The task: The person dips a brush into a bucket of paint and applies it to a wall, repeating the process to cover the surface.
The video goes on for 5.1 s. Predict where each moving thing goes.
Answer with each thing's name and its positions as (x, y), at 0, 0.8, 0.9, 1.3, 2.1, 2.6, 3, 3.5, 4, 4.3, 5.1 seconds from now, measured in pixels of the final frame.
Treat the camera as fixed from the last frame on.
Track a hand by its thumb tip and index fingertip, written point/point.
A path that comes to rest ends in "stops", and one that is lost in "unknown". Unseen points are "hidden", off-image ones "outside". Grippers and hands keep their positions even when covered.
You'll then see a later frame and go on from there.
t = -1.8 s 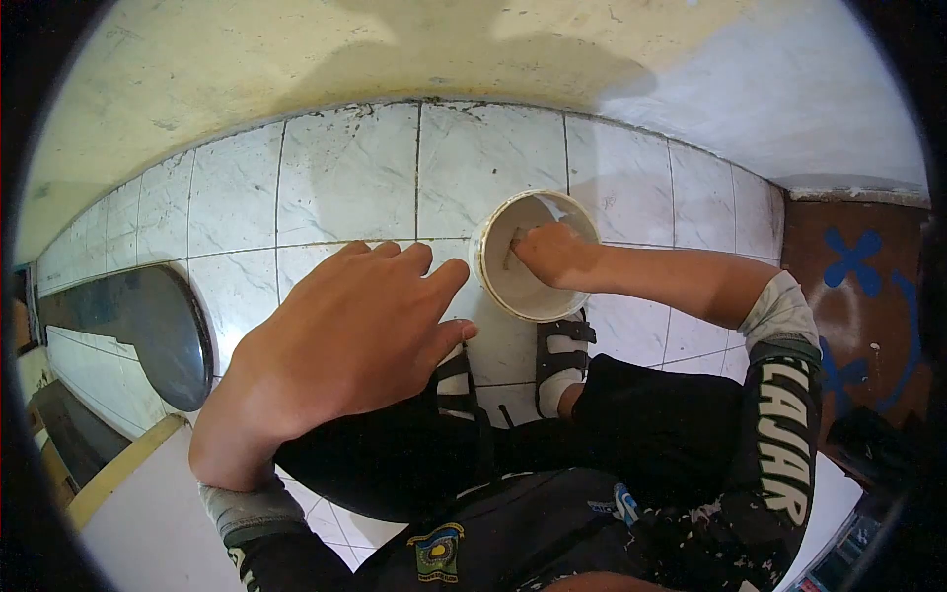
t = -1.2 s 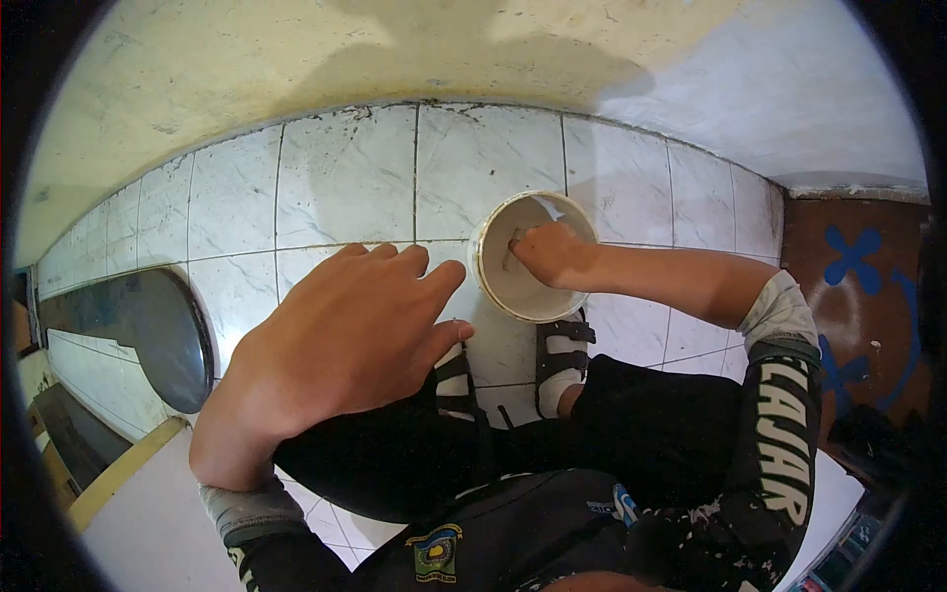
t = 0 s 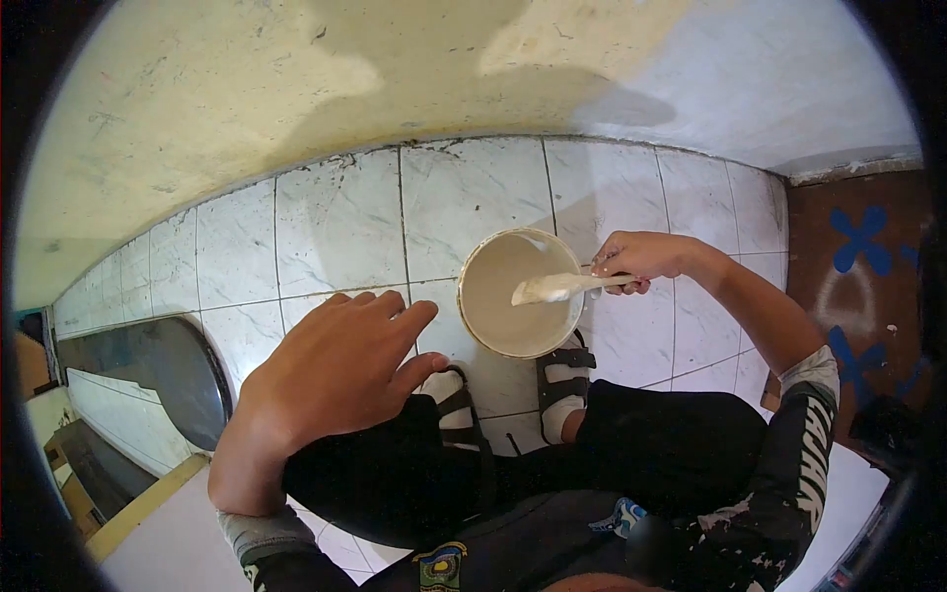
white paintbrush: (562, 286) (612, 179) (625, 165) (571, 163) (577, 153) (648, 77) (587, 154) (575, 157) (623, 97) (741, 4) (654, 88)
left hand: (432, 362)/(420, 314) (441, 350)/(433, 301) (445, 345)/(433, 299) (436, 330)/(418, 294) (444, 320)/(422, 287) (435, 324)/(419, 284) (430, 325)/(415, 288) (438, 317)/(416, 282) (433, 324)/(419, 285) (435, 326)/(421, 286) (449, 331)/(424, 292)
right hand: (595, 275)/(607, 293) (654, 216)/(642, 232) (646, 195)/(643, 203) (569, 185)/(575, 186) (577, 168)/(586, 170) (649, 114)/(654, 117) (588, 175)/(597, 172) (577, 171)/(587, 171) (625, 116)/(629, 122) (746, 46)/(743, 52) (660, 106)/(663, 114)

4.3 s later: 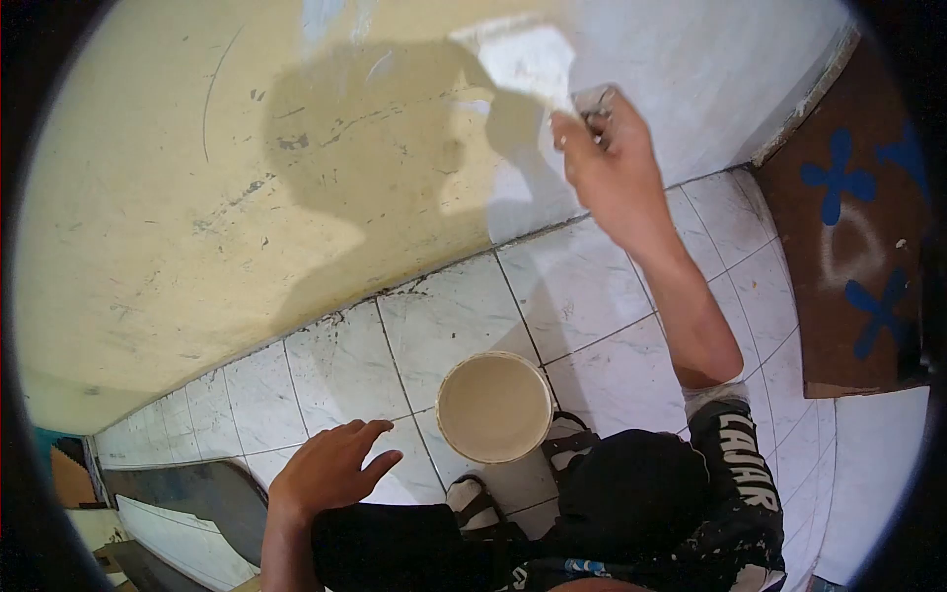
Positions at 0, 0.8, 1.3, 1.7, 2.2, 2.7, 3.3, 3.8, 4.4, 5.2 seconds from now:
white paintbrush: (536, 73) (548, 178) outside (538, 194) outside (570, 29) outside (577, 96) hidden (566, 58)
left hand: (397, 458)/(386, 429) (402, 462)/(388, 434) (425, 466)/(414, 435) (412, 466)/(400, 435) (419, 471)/(408, 438) (403, 473)/(392, 442) (406, 470)/(395, 440) (401, 470)/(391, 438) (416, 482)/(404, 443) (401, 503)/(393, 461)
right hand: (556, 119)/(564, 122) (558, 193)/(565, 198) outside (551, 221)/(558, 221) outside/(638, 2) (596, 66)/(602, 71) outside/(661, 15) (595, 132)/(602, 135) unknown

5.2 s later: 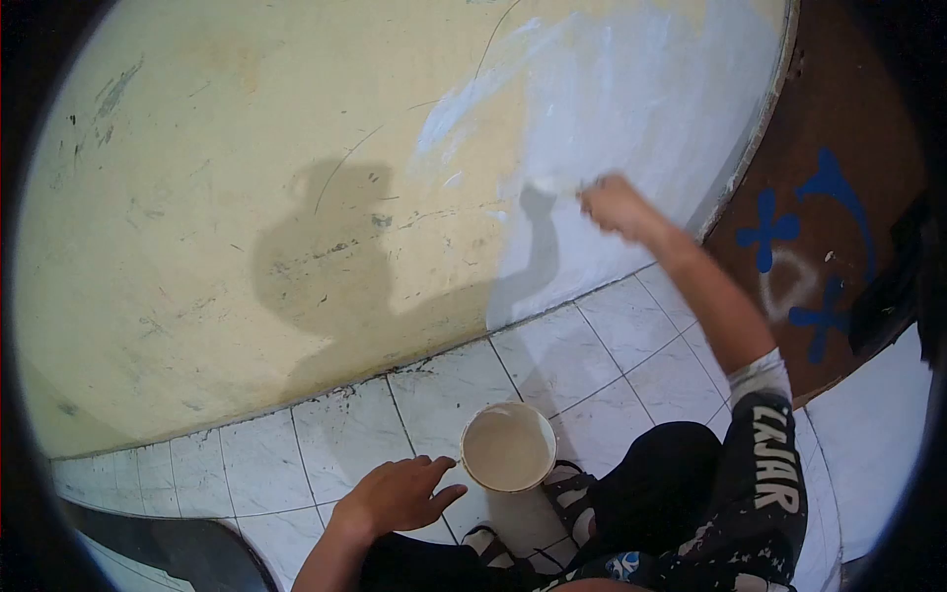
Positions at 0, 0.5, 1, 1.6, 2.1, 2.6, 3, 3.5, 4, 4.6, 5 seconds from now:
white paintbrush: (561, 185) (572, 21) (538, 252) (535, 59) (532, 257) (527, 231) (523, 207) (544, 98) (526, 144) (593, 114) (590, 104)
right hand: (577, 193)/(584, 209) (595, 41)/(598, 54) (547, 262)/(555, 270) (551, 80)/(557, 93) (543, 264)/(548, 273) (581, 21)/(582, 37) (534, 228)/(541, 227) (561, 111)/(571, 131) (537, 170)/(545, 172) (612, 118)/(620, 135) (599, 129)/(606, 135)

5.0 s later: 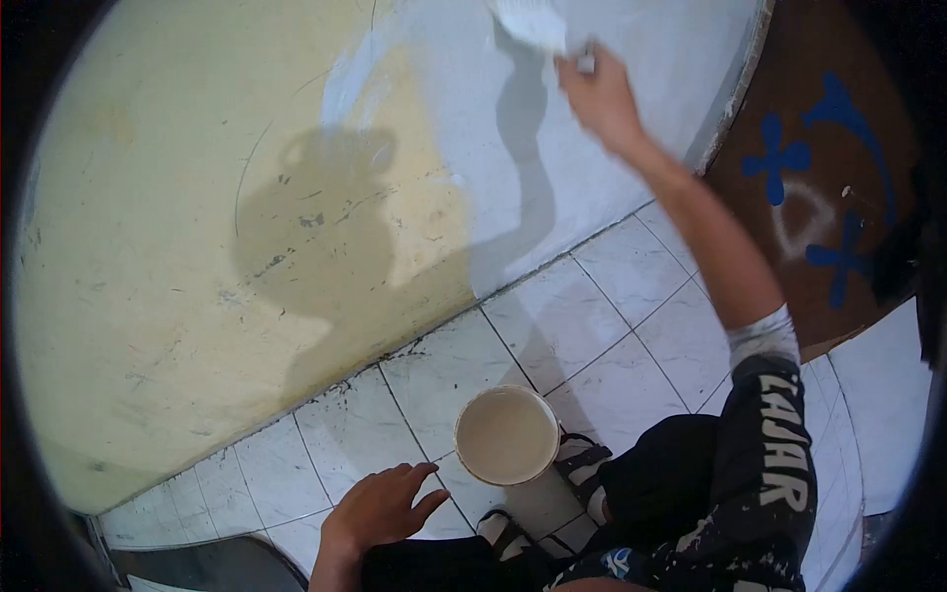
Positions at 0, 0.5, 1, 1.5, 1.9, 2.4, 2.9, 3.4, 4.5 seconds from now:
white paintbrush: (539, 27) (554, 268) (500, 314) (475, 385) (504, 327) (539, 243) (541, 264) (536, 262) (478, 221)
white paint bucket: (506, 435) (506, 435) (506, 435) (489, 457) (478, 472) stops
left hand: (449, 493)/(434, 471) (451, 495)/(433, 471) (462, 497)/(441, 480) (464, 478)/(438, 469) (463, 510)/(438, 493) (447, 506)/(425, 487) (433, 501)/(414, 482) unknown
right hand: (556, 56)/(568, 62) (564, 272)/(572, 276) (518, 333)/(525, 329) (496, 407)/(498, 405) (514, 345)/(521, 345) (550, 256)/(554, 260) (552, 280)/(555, 284) (543, 275)/(547, 280) (496, 256)/(503, 261)

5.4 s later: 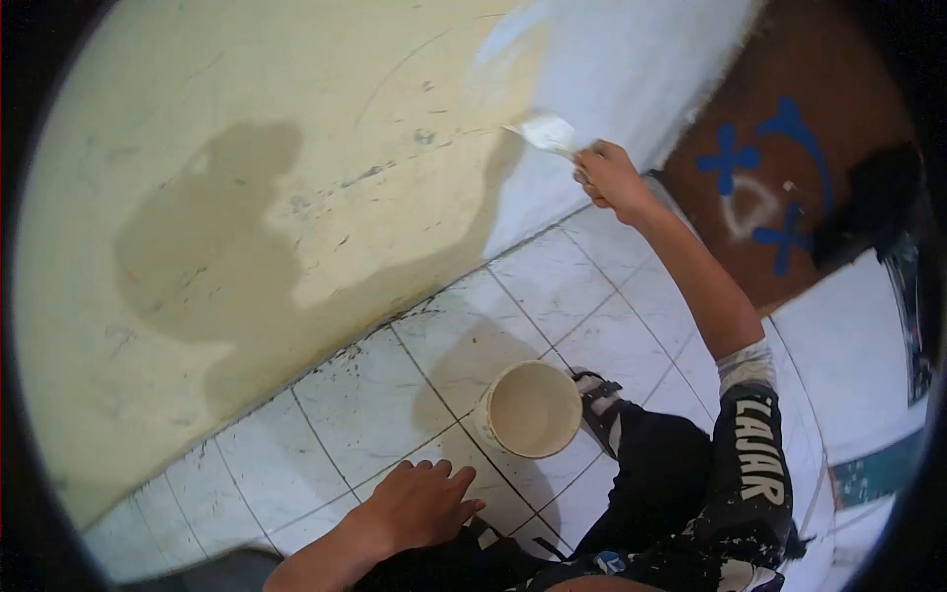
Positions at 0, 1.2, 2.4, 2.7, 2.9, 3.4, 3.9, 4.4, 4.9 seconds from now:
white paintbrush: (552, 136) (479, 323) (516, 415) (517, 414) (515, 414) (515, 414) (515, 413) (515, 415) (542, 397)
left hand: (482, 507)/(462, 481) (533, 520)/(496, 498) (489, 490)/(458, 482) (485, 491)/(456, 478) (484, 494)/(454, 481) (484, 492)/(455, 479) (487, 487)/(455, 482) (487, 491)/(455, 479) (486, 486)/(455, 469)
right hand: (575, 156)/(579, 163) (522, 324)/(501, 297) (548, 406)/(541, 404) (541, 408)/(533, 406) (540, 410)/(533, 408) (540, 407)/(533, 405) (536, 408)/(532, 408) (539, 410)/(533, 406) (562, 382)/(577, 379)

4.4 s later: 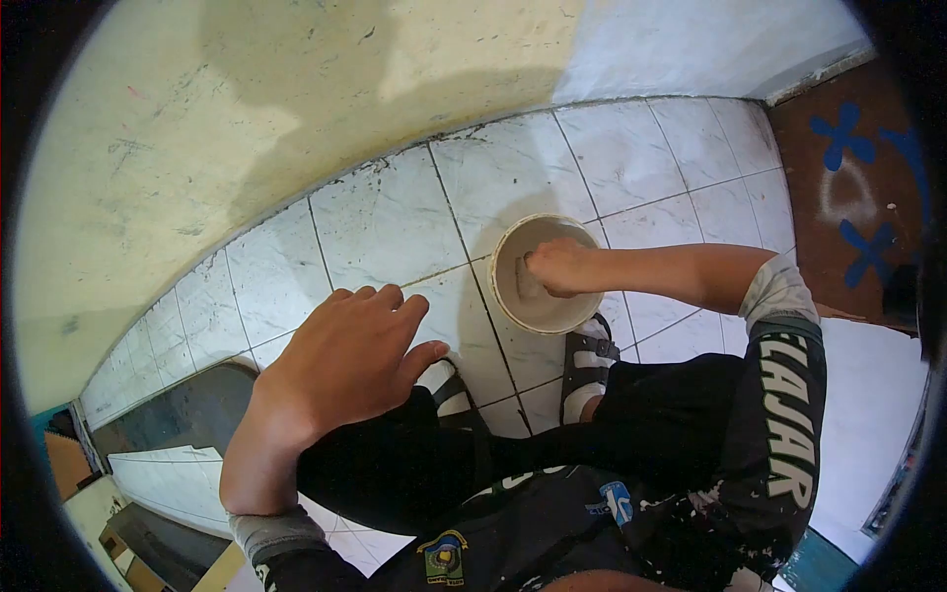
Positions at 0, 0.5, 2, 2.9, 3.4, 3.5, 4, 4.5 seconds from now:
white paintbrush: (528, 275) (561, 262) (559, 126) (564, 123) (557, 109) (562, 98) (560, 116) (595, 54)
left hand: (435, 349)/(408, 321) (437, 341)/(413, 309) (474, 285)/(450, 265) (473, 285)/(447, 263) (464, 269)/(442, 245) (468, 255)/(448, 233) (487, 254)/(467, 229) (484, 264)/(469, 238)
right hand: (557, 279)/(551, 272) (590, 252)/(609, 257) (563, 137)/(561, 150) (567, 135)/(567, 149) (560, 119)/(559, 135) (568, 107)/(564, 122) (568, 127)/(566, 139) (604, 76)/(600, 90)

